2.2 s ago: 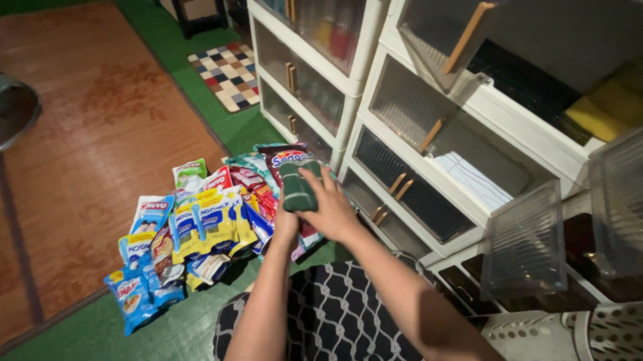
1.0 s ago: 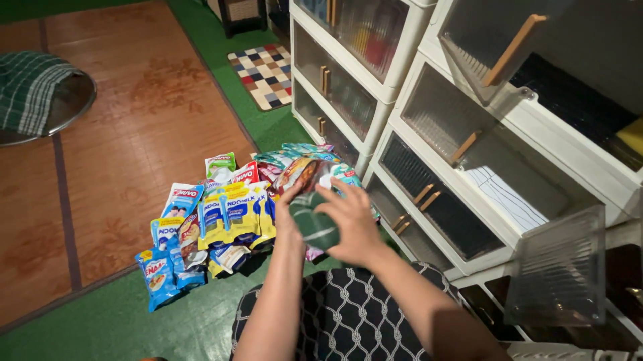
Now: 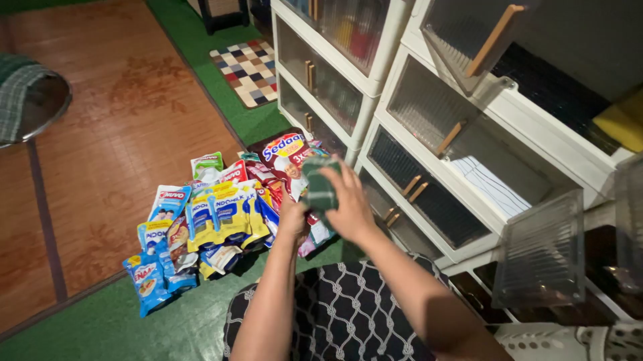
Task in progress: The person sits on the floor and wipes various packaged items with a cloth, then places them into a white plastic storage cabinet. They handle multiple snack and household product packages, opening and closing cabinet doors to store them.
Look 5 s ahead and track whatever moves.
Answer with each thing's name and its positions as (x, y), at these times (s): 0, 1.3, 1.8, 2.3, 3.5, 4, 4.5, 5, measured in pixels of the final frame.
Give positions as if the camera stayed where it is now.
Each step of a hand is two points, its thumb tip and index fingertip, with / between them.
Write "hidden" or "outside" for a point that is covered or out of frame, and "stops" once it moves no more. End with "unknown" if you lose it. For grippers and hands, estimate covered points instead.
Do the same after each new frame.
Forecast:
green checked cloth: (320, 183) hidden (360, 231) stops
dark red Sedaap pouch: (291, 165) (352, 197) (392, 176) (579, 104) (580, 84) (599, 65) (612, 71) (624, 61)
left hand: (317, 200)/(305, 177) (339, 230)/(348, 188) (345, 207)/(358, 182) (354, 206)/(362, 186) (355, 203)/(360, 185) (356, 197)/(360, 180) (361, 198)/(365, 181) (365, 200)/(368, 183)
right hand: (331, 206)/(327, 174) (376, 162)/(361, 165) (432, 141)/(416, 139) outside outside outside outside (551, 86)/(544, 82)

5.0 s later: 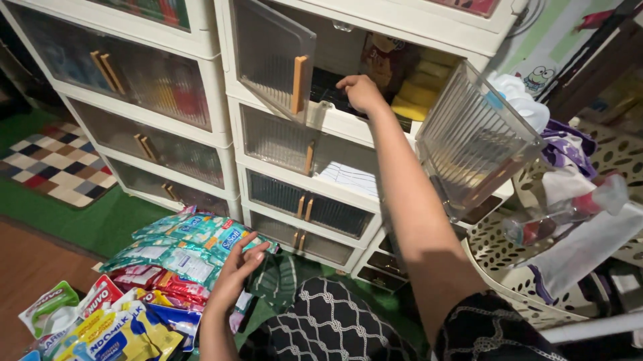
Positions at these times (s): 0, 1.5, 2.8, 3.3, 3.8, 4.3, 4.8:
green checked cloth: (275, 281) (275, 281) (202, 263) (191, 269) (191, 270) (190, 271) (232, 286)
dark red Sedaap pouch: hidden hidden outside outside outside (142, 326) (187, 309)
left hand: (259, 254)/(255, 234) (203, 266)/(205, 254) outside outside outside (92, 344)/(84, 342) (178, 317)/(167, 315)
right hand: (346, 89)/(341, 87) (232, 278)/(214, 230) (190, 268)/(185, 248) (183, 279)/(173, 259) (184, 281)/(175, 261) (184, 265)/(176, 244) (207, 295)/(187, 272)

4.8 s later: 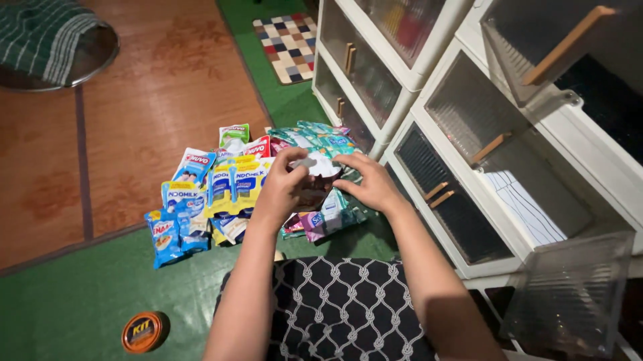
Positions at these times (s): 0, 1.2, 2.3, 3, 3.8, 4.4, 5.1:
green checked cloth: (354, 196) (365, 164) (339, 154) (309, 178) (333, 145) (323, 169) (351, 169)
dark red Sedaap pouch: (316, 183) (322, 188) (328, 196) stops
left hand: (308, 182)/(304, 174) (326, 174)/(327, 166) (316, 175)/(322, 189) (309, 173)/(319, 170) (309, 167)/(325, 179) (301, 168)/(320, 174) (301, 169)/(322, 173)
right hand: (334, 185)/(335, 157) (350, 170)/(359, 158) (336, 153)/(347, 149) (315, 177)/(326, 155) (340, 150)/(343, 138) (322, 170)/(331, 141) (337, 147)/(343, 136)

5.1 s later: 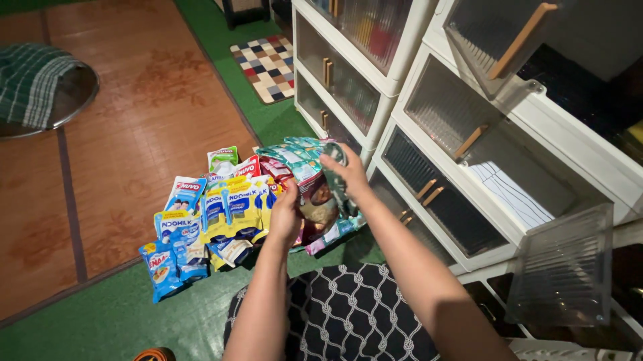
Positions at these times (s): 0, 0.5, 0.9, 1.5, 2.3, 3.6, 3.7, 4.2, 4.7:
green checked cloth: (337, 175) (372, 170) (370, 178) (306, 201) (332, 183) (317, 183) (310, 182) (342, 175) (327, 194)
dark red Sedaap pouch: (318, 204) (336, 174) (337, 181) (289, 155) (285, 166) (277, 163) (278, 160) (310, 169) (279, 169)
left hand: (289, 182)/(309, 183) (331, 212)/(315, 173) (344, 211)/(335, 183) (290, 172)/(301, 171) (288, 179)/(299, 171) (275, 175)/(297, 161) (282, 177)/(302, 165) (308, 186)/(306, 169) (287, 182)/(293, 175)
right hand: (321, 156)/(324, 146) (375, 127)/(371, 133) (371, 135)/(367, 143) (298, 202)/(301, 165) (334, 160)/(338, 155) (311, 179)/(322, 147) (308, 182)/(319, 148) (342, 154)/(323, 155) (330, 171)/(325, 173)

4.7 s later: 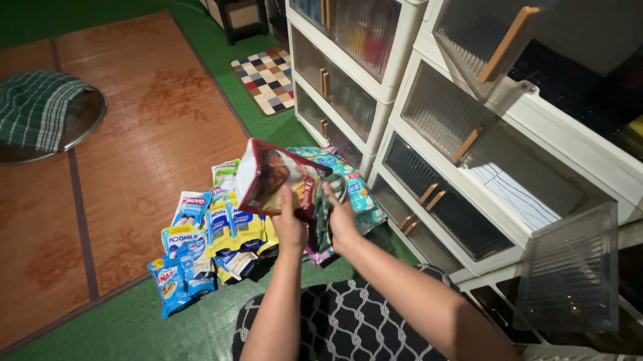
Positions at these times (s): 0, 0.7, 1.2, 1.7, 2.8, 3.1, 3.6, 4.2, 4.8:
green checked cloth: (329, 204) (353, 173) (356, 172) (357, 181) (301, 241) (311, 230) (328, 194) (371, 174) (350, 162)
dark red Sedaap pouch: (280, 180) (317, 188) (326, 197) (329, 207) hidden hidden (324, 240) (338, 208) (324, 206)
left hand: (289, 193)/(295, 186) (323, 211)/(322, 196) (324, 194)/(304, 180) (312, 185)/(315, 179) (313, 207)/(311, 213) (306, 210)/(308, 204) (314, 212)/(319, 182) (329, 195)/(326, 188) (318, 192)/(322, 190)
right hand: (331, 180)/(326, 183) (358, 181)/(369, 145) (341, 168)/(357, 153) (339, 181)/(358, 156) (300, 240)/(295, 225) (314, 230)/(312, 203) (325, 196)/(327, 172) (358, 165)/(369, 152) (338, 155)/(348, 146)

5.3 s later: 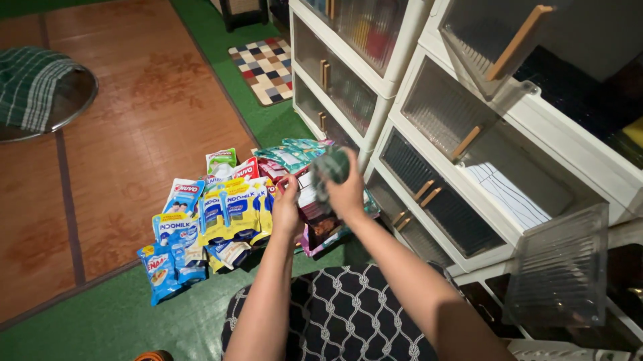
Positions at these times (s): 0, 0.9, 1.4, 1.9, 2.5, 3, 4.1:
green checked cloth: (330, 172) (353, 168) (364, 169) (389, 169) hidden hidden (341, 167)
dark red Sedaap pouch: (314, 206) (293, 186) (341, 192) (354, 199) (348, 197) (357, 203) (385, 219)
left hand: (290, 177)/(298, 174) (255, 175)/(264, 166) (367, 233)/(366, 217) (342, 192)/(354, 189) (348, 203)/(348, 188) (359, 214)/(351, 180) (331, 184)/(327, 159)
right hand: (321, 172)/(341, 148) (343, 166)/(351, 154) (358, 169)/(333, 174) (382, 155)/(362, 154) (385, 157)/(378, 157) (397, 198)/(385, 192) (425, 191)/(411, 195)

